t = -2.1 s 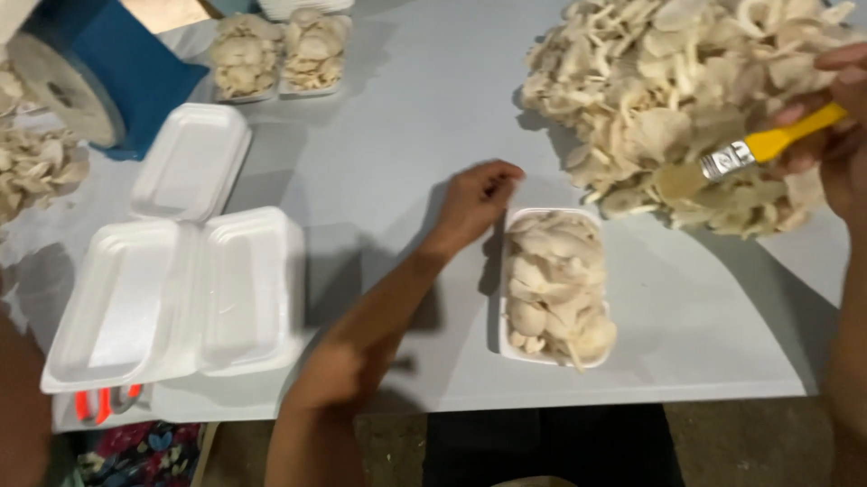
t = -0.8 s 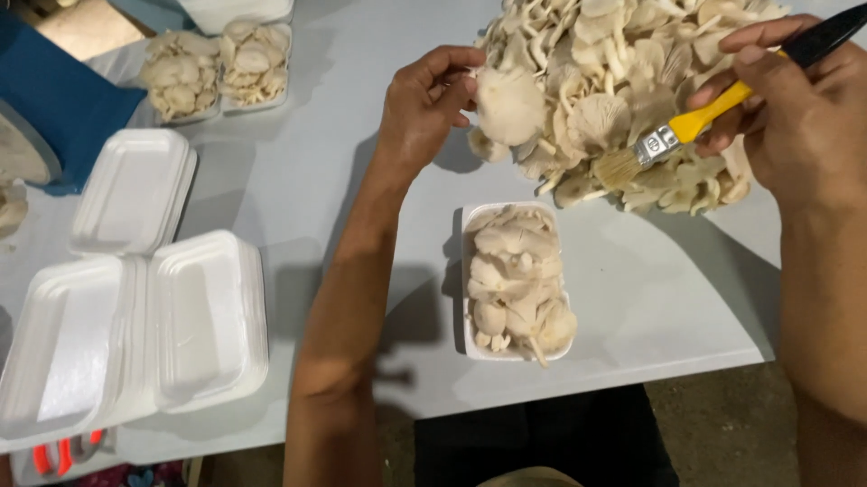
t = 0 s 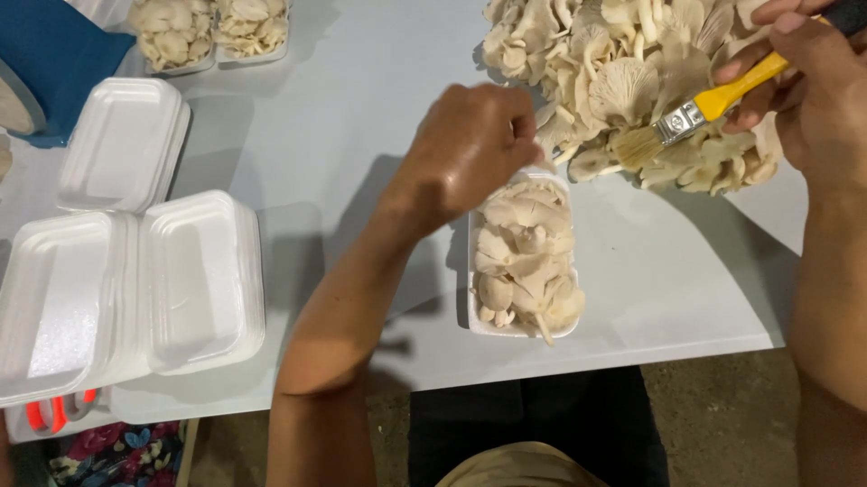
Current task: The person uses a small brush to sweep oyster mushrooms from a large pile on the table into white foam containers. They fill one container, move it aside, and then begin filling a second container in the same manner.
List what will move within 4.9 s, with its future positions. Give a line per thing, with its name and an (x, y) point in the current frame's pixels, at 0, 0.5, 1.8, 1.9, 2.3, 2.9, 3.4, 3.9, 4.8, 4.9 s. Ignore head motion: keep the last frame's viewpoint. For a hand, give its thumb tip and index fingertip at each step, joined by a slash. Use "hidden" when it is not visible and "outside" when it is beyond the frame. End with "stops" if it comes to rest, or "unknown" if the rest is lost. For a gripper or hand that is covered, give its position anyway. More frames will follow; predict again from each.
small brush with yellow and black handle: (711, 104) (713, 104) (680, 131) (675, 138) (650, 269) (575, 248) (684, 205) (677, 159) (595, 160) (609, 159)
white foam tray filled with mushrooms: (524, 254) (524, 254) (517, 259) (518, 259) (519, 259) (508, 260) (510, 259) (509, 263) (512, 270) (511, 271)
oyster mushroom with a round cap: (532, 165) (514, 203) (512, 207) (512, 207) (512, 207) (512, 207) (512, 207) (512, 207) hidden hidden
left hand: (531, 148)/(525, 163) (543, 175)/(489, 194) (478, 179)/(518, 156) (479, 180)/(519, 159) (477, 180)/(520, 164) (488, 184)/(524, 176) (481, 180)/(519, 161) (479, 179)/(517, 185) (464, 166)/(506, 159) (460, 167)/(505, 160)
right hand: (782, 16)/(757, 23) (780, 18)/(760, 24) (747, 39)/(715, 51) (732, 49)/(704, 57) (670, 193)/(626, 191) (592, 196)/(570, 191) (703, 115)/(666, 112) (720, 71)/(689, 83) (638, 157)/(604, 140) (651, 153)/(616, 135)

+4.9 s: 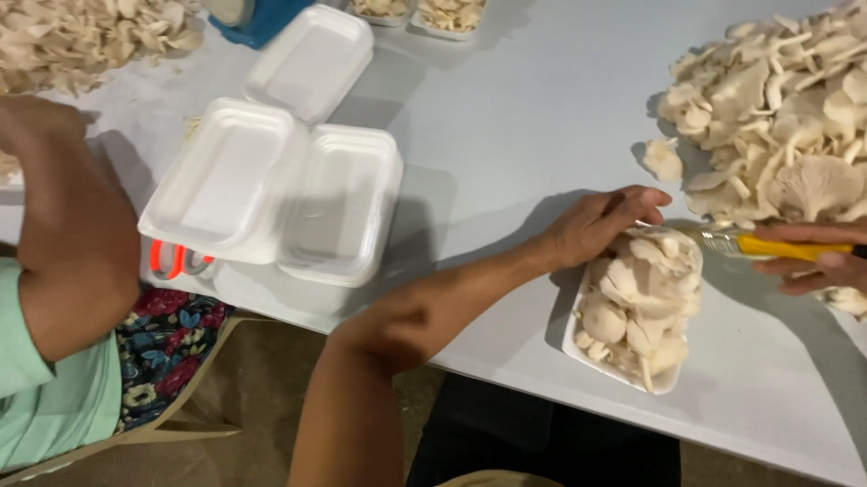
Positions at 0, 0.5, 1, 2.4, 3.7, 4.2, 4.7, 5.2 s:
small brush with yellow and black handle: (752, 245) (770, 271) (773, 273) (770, 273) (774, 269) (775, 267) (774, 262) (771, 257)
right hand: (806, 255)/(766, 225) (821, 255)/(796, 227) (814, 260)/(795, 231) (810, 263)/(791, 234) (824, 260)/(790, 235) (840, 251)/(796, 232) unknown

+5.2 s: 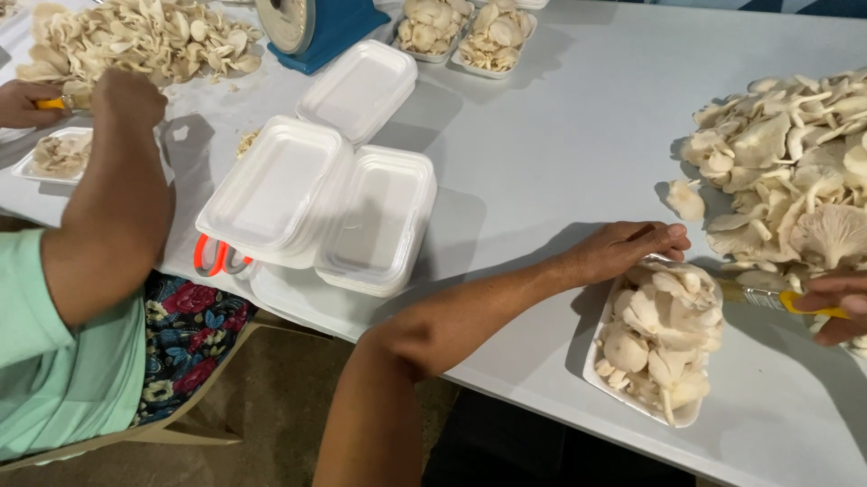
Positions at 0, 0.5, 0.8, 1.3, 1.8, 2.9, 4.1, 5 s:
small brush with yellow and black handle: (793, 302) (792, 297) (792, 294) (793, 297) (790, 295) (791, 294) (779, 294) (773, 292)
left hand: (679, 228)/(689, 248) (681, 229)/(691, 247) (680, 228)/(688, 246) (680, 231)/(688, 250) (673, 251)/(689, 251) (678, 241)/(689, 248) (676, 238)/(690, 243) (656, 248)/(682, 246)

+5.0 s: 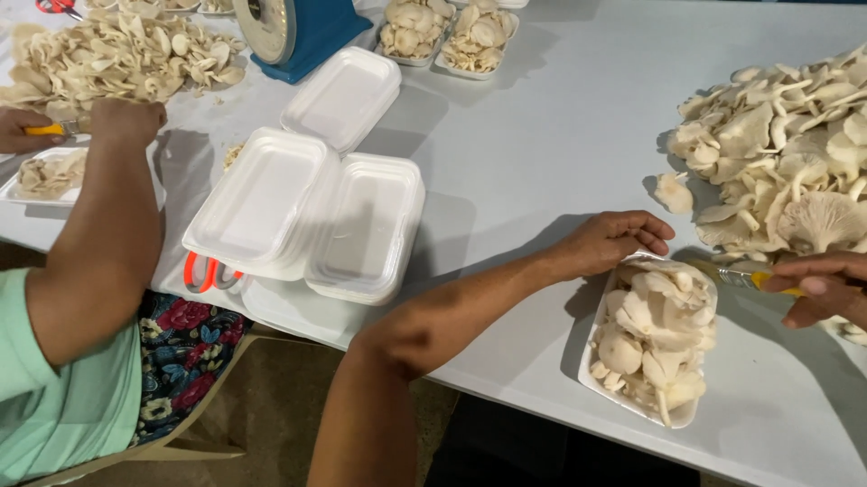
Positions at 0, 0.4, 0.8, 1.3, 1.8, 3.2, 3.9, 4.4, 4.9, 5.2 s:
left hand: (645, 242)/(670, 239) (646, 244)/(670, 240) (648, 242)/(671, 240) (661, 230)/(672, 239) stops

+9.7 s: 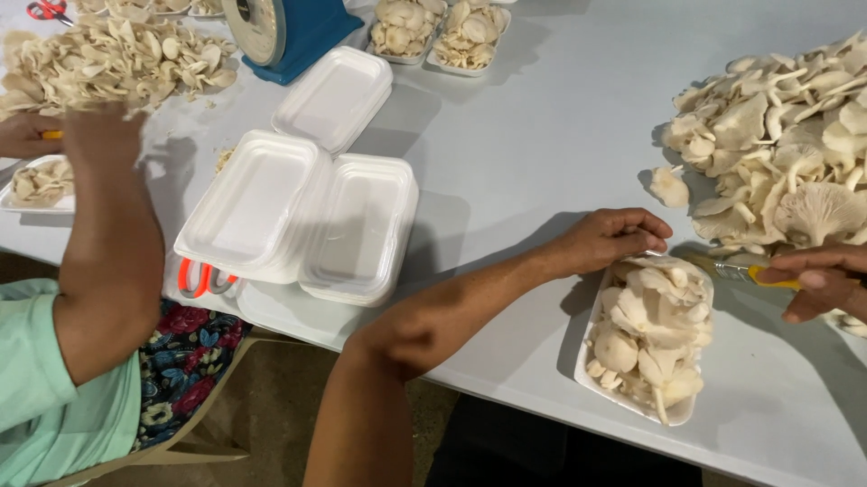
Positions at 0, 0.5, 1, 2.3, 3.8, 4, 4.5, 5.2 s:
small brush with yellow and black handle: (760, 275) (770, 279) (777, 288) (767, 285) stops
right hand: (803, 284)/(780, 253) (818, 285)/(791, 255) (830, 290)/(798, 257) (812, 291)/(788, 261) (806, 292)/(779, 265) stops

